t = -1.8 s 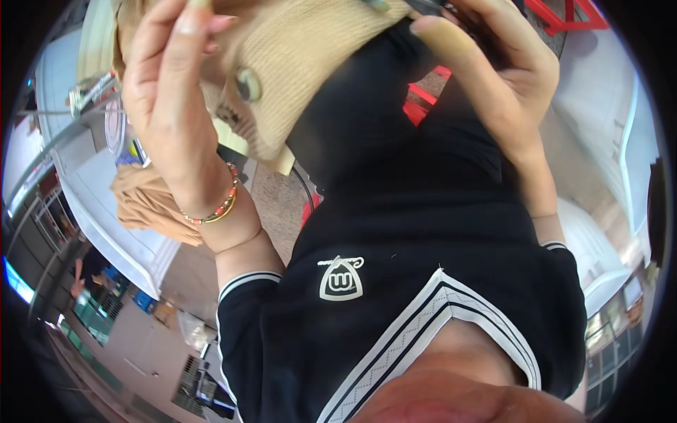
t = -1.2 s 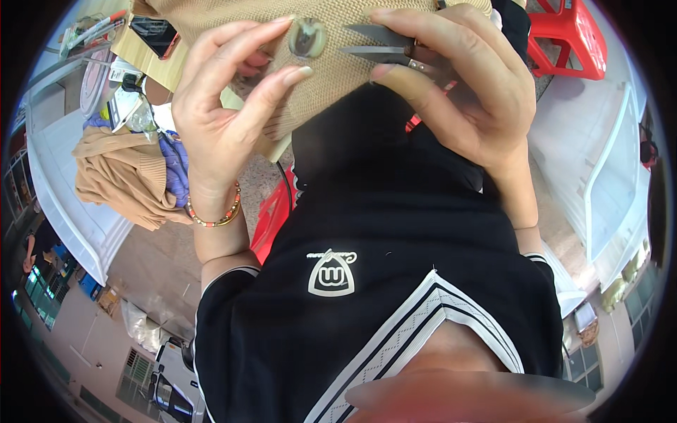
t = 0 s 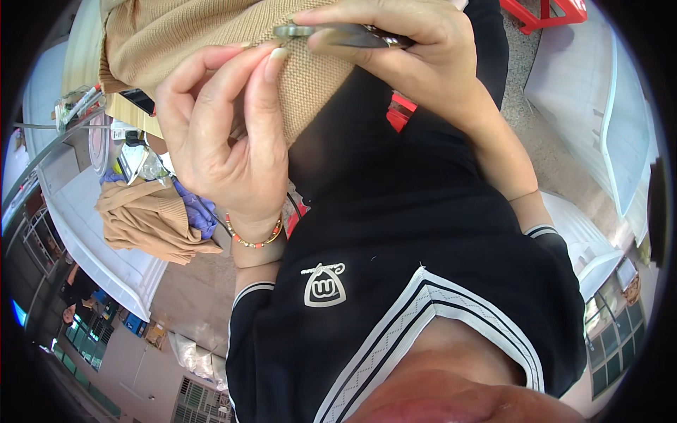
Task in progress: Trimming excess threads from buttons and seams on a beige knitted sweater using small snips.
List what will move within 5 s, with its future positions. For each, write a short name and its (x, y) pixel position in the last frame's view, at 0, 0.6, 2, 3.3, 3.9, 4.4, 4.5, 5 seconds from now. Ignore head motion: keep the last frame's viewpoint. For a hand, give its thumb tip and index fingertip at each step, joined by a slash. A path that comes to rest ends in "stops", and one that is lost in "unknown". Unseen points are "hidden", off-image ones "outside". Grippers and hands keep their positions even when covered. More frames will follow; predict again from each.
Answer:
small metal thread snips: (362, 37) (354, 5) (345, 25) (392, 106) (360, 50) (353, 45) (350, 45) (367, 31)
beige knitted cardigan with buttons: (238, 48) (232, 28) (230, 58) (250, 78) (251, 74) (251, 57) (251, 57) (245, 48)
left hand: (279, 61)/(270, 44) (262, 27)/(252, 20) (191, 59)/(175, 36) (272, 99)/(249, 66) (271, 87)/(260, 67) (261, 73)/(247, 66) (264, 73)/(248, 66) (255, 60)/(238, 45)
right hand: (343, 49)/(305, 20) (329, 34)/outside (344, 50)/(319, 0) (383, 85)/(335, 25) (353, 68)/(304, 25) (353, 62)/(297, 19) (351, 59)/(293, 18) (366, 67)/outside

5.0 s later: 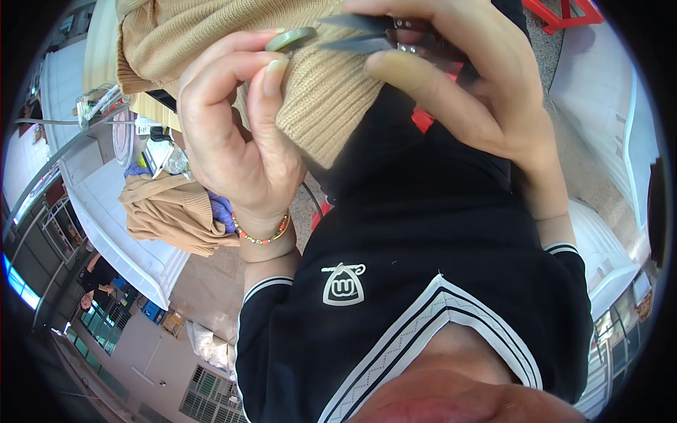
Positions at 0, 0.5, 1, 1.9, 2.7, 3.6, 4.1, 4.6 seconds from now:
small metal thread snips: (383, 34) (352, 42) (331, 47) outside (438, 110) (304, 156) (290, 125) (281, 132)
beige knitted cardigan with buttons: (259, 53) (261, 33) (257, 22) (278, 64) (305, 92) (269, 108) (256, 124) (259, 121)
left hand: (270, 64)/(252, 50) (265, 66)/(243, 57) (279, 61)/(253, 54) (286, 123)/(259, 105) (247, 145)/(234, 154) (230, 147)/(232, 127) (230, 151)/(218, 139) (233, 148)/(218, 137)
right hand: (383, 72)/outside (393, 57)/(374, 20) (412, 60)/(395, 7) (433, 10)/outside (434, 100)/(412, 81) (335, 167)/(264, 125) (319, 135)/(258, 105) (300, 120)/(261, 110)

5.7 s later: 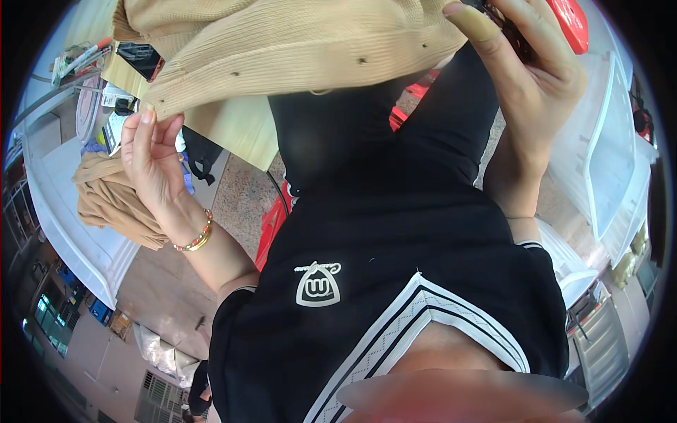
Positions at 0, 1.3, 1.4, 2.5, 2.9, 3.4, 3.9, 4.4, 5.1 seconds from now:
small metal thread snips: (497, 16) (425, 58) (419, 57) (403, 60) (306, 69) (290, 84) (271, 91) (250, 99) (387, 63)
beige knitted cardigan with buttons: (296, 44) (290, 55) (286, 57) (287, 44) (241, 81) (239, 79) (220, 97) (215, 93) (296, 33)
left hand: (143, 117)/(141, 113) (341, 181)/(340, 170) (340, 186)/(339, 175) (298, 101)/(289, 94) (350, 167)/(342, 154) (230, 99)/(248, 98) (230, 109)/(239, 93) (225, 108)/(239, 95) (188, 59)/(198, 65)
right hand: (443, 15)/outside (414, 90)/(412, 28) (411, 91)/(407, 29) (397, 81)/(391, 31) (351, 80)/(322, 30) (312, 92)/(271, 58) (302, 93)/(268, 60) (266, 76)/(237, 36) outside

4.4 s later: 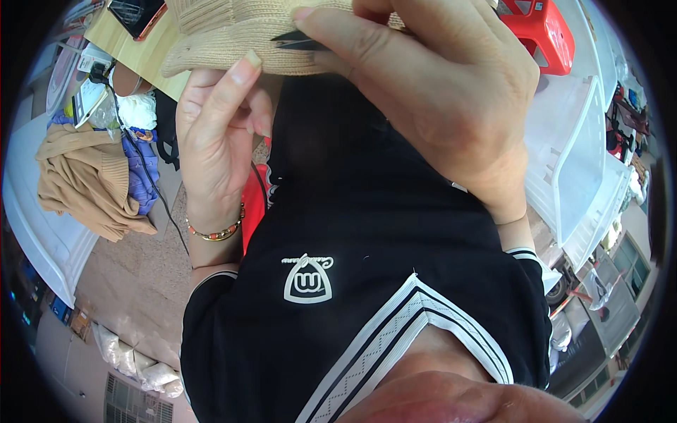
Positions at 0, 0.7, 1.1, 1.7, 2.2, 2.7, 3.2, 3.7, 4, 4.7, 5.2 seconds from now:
small metal thread snips: (303, 41) (428, 52) (463, 62) (486, 24) (511, 35) outside (445, 30) (420, 66) (421, 69) (465, 47) (478, 41)
beige knitted cardigan with buttons: (243, 34) outside outside outside outside outside (326, 11) (311, 24) (319, 22) outside outside
left hand: (239, 62)/(255, 52) (199, 8)/(206, 18) (280, 17)/outside outside outside outside (385, 95)/(398, 86) (380, 115)/(397, 102) (390, 123)/(381, 93) (48, 111)/(114, 33) (315, 94)/(333, 64)
right hand: (329, 22)/outside (500, 12)/outside (454, 71)/(460, 37) (466, 23)/(467, 25) (479, 27)/(487, 14) (449, 24)/outside unknown

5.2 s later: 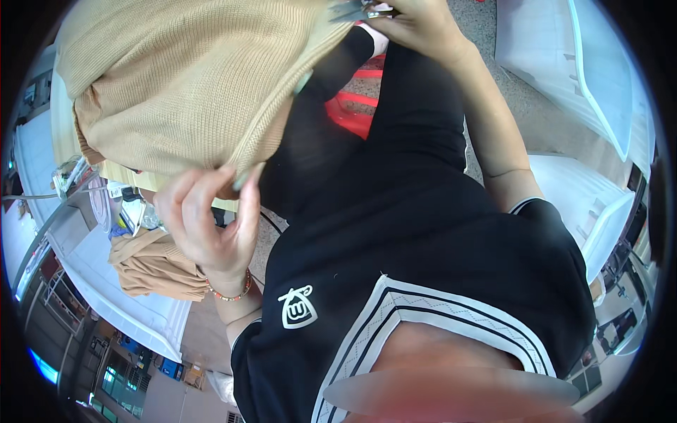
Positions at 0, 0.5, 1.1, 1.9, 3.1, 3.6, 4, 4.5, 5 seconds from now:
small metal thread snips: (365, 11) (386, 73) (433, 68) (377, 48) hidden hidden (586, 52) (497, 2) outside
beige knitted cardigan with buttons: (206, 79) (214, 107) (214, 102) (218, 109) hidden outside hidden hidden hidden
left hand: (247, 174)/(223, 166) (153, 212)/(155, 221) (159, 192)/(151, 193) (165, 186)/(159, 185) unknown
right hand: (369, 12)/outside (380, 48)/(375, 34) (382, 63)/(400, 34) (350, 56)/(352, 26) unknown

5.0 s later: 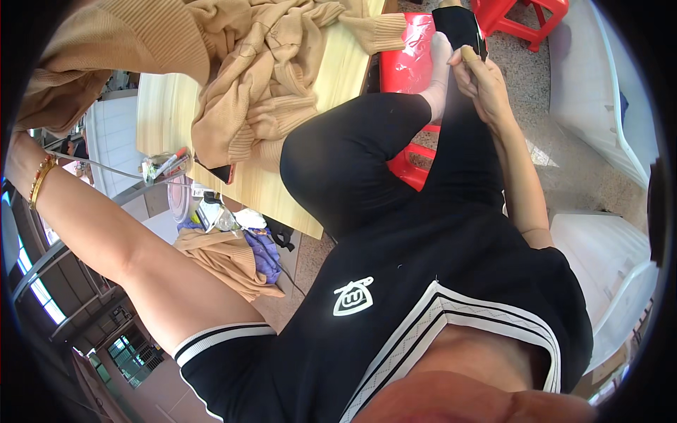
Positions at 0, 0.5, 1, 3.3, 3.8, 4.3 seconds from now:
small metal thread snips: (481, 47) (480, 58) (389, 50) hidden hidden hidden
beige knitted cardigan with buttons: (116, 42) (275, 63) (282, 77) (248, 136) (290, 110) (280, 111)
right hand: (463, 49)/(447, 64) (465, 57)/(450, 73) (376, 54)/(359, 47) (103, 29)/outside (333, 34)/(341, 24) outside

